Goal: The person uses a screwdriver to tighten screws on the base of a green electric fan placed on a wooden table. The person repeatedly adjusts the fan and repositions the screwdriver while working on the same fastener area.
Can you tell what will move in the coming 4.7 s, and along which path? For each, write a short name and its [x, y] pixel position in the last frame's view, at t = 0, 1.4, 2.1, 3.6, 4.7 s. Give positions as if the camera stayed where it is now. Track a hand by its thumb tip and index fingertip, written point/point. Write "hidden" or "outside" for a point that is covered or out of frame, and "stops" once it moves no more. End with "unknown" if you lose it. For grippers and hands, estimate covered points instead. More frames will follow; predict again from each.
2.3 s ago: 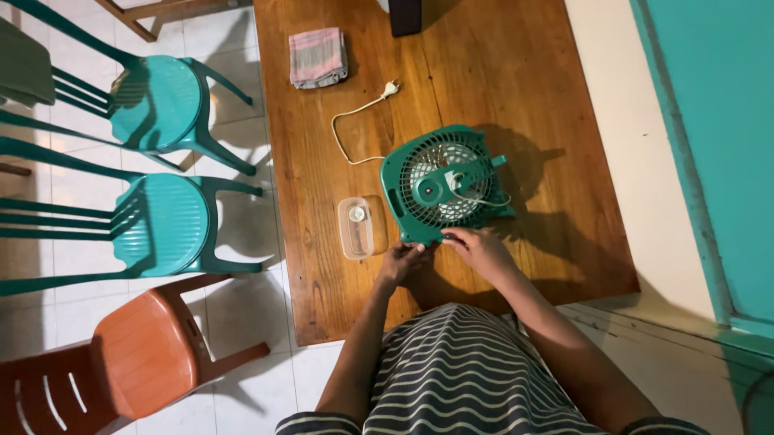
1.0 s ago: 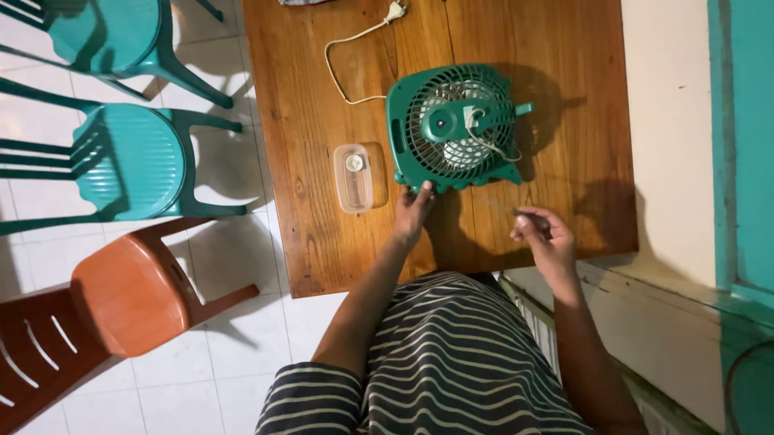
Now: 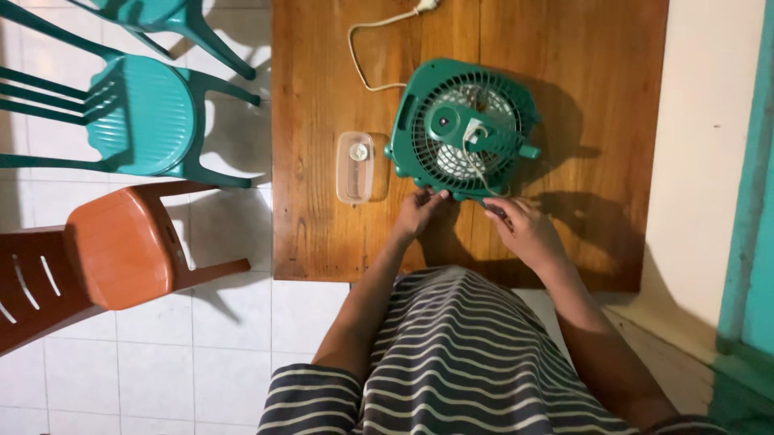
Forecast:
small screwdriver: [491, 208] [491, 208] [495, 209] [497, 197] [514, 186]
left hand: [443, 195]/[445, 195] [439, 189]/[445, 191] [442, 185]/[449, 188] [449, 183]/[454, 189] [422, 161]/[410, 149]
right hand: [487, 215]/[488, 200] [484, 212]/[481, 198] [485, 210]/[482, 198] [486, 197]/[495, 186] [507, 190]/[515, 180]

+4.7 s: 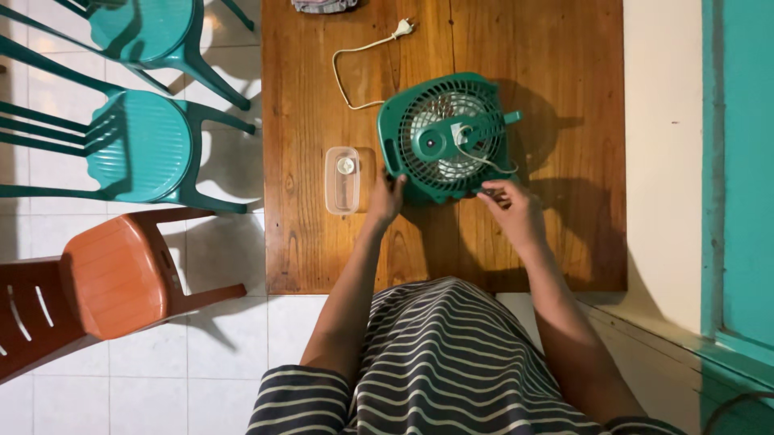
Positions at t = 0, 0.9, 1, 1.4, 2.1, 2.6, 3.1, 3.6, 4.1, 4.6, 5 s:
small screwdriver: [487, 192] [493, 195] [490, 200] [491, 199] [478, 205] [477, 211] [525, 203] [524, 199] [513, 206] [512, 209] [507, 209]
left hand: [402, 176]/[391, 166] [403, 188]/[386, 165] [401, 187]/[385, 163] [398, 189]/[386, 167] [383, 180]/[383, 169] stops
right hand: [481, 196]/[487, 186] [484, 201]/[491, 190] [483, 202]/[488, 192] [483, 204]/[487, 191] [471, 208]/[477, 196] [470, 213]/[469, 202] [527, 207]/[531, 199] [524, 204]/[530, 194] [508, 210]/[510, 198] [504, 215]/[517, 194] [505, 215]/[509, 204]

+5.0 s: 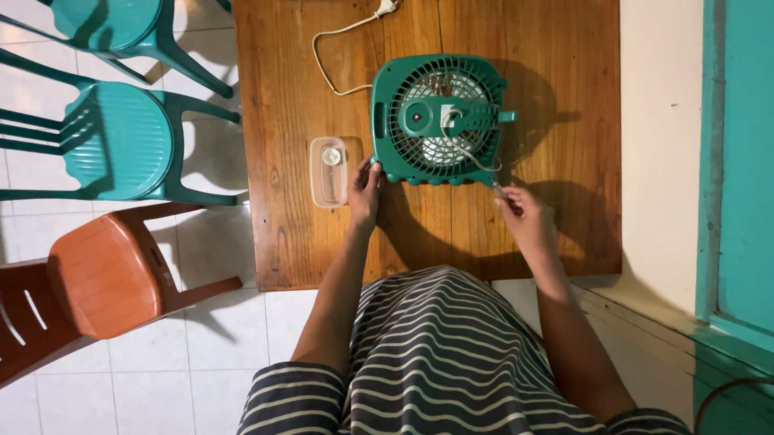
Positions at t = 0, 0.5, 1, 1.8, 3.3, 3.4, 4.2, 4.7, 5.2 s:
green electric fan: [435, 118] [434, 117] [433, 116] [430, 121] [432, 139] [432, 145] [430, 142] [431, 139] [436, 148]
small screwdriver: [502, 195] [497, 192] [503, 190] [493, 191] [469, 230] stops
white power cord with plug: [314, 42] [314, 42] [314, 42] [314, 42] [528, 89] [532, 69] [539, 161] [554, 141] [422, 65]
left hand: [375, 165]/[375, 156] [375, 167]/[375, 156] [375, 168]/[375, 158] [373, 169]/[374, 163] [386, 173]/[382, 159] [385, 174]/[382, 160] [385, 173]/[384, 164] [386, 173]/[385, 164] [392, 178]/[385, 163]
right hand: [500, 201]/[504, 189] [491, 206]/[504, 177] [499, 193]/[503, 194] [491, 201]/[496, 185] [560, 73]/[558, 67] [570, 43]/[566, 35] [552, 162]/[562, 154] [596, 136]/[583, 134] [447, 86]/[429, 91]

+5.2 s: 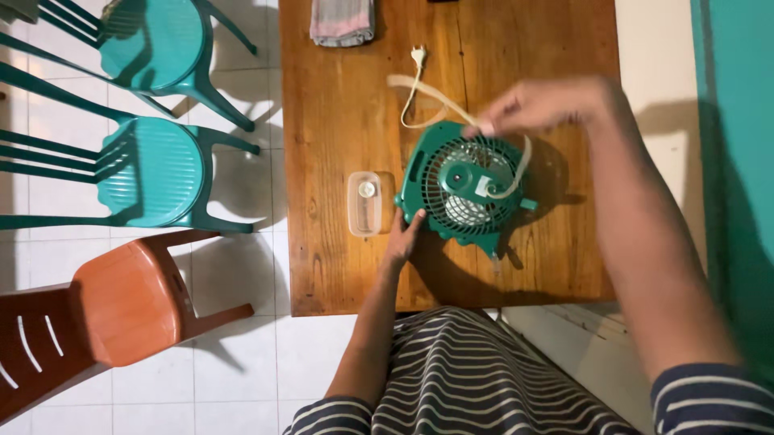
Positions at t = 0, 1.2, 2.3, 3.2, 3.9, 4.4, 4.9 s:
green electric fan: [462, 184] [459, 181] [456, 178] [454, 174] [449, 173] [446, 172] [452, 186]
small screwdriver: [497, 263] [497, 263] [500, 259] [502, 256] [497, 248] [492, 245] [496, 254]
white power cord with plug: [466, 115] [535, 111] stops
right hand: [488, 133]/[469, 136] [524, 260]/[515, 243] [504, 260]/[490, 270] [504, 254]/[494, 269] [493, 257]/[500, 244] [496, 251]/[498, 242] [487, 259]/[496, 242]

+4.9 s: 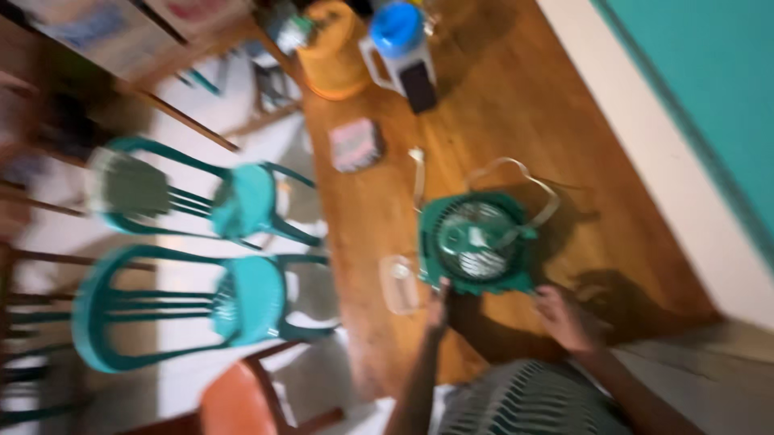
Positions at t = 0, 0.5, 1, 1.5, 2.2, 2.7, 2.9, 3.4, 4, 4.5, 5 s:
small screwdriver: [539, 298] [542, 296] [540, 291] [540, 292] [540, 292] [542, 305] [566, 292] [548, 275] [537, 269] stops
right hand: [531, 306]/[535, 286] [541, 300]/[546, 303] [536, 300]/[546, 297] [547, 286]/[542, 309] [538, 292]/[540, 307] [541, 316]/[535, 305] [567, 302]/[562, 289] [549, 270]/[548, 254] [530, 274]/[533, 258] [532, 268]/[534, 260] [524, 270]/[528, 258]

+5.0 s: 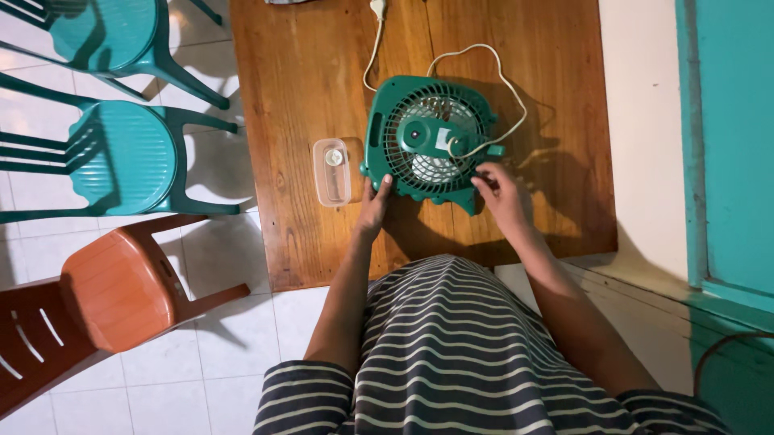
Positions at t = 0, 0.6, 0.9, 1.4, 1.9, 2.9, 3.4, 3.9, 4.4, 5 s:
small screwdriver: [486, 180] [489, 184] [488, 180] [489, 200] [492, 196] [483, 213] [481, 215] [484, 215] [483, 214] [486, 206]
right hand: [472, 183]/[479, 171] [473, 178]/[490, 176] [476, 181]/[482, 173] [489, 201]/[482, 187] [502, 189]/[498, 183] [485, 220]/[487, 212] [487, 220]/[485, 221] [489, 220]/[488, 224] [487, 219]/[493, 201] [495, 199]/[489, 202]

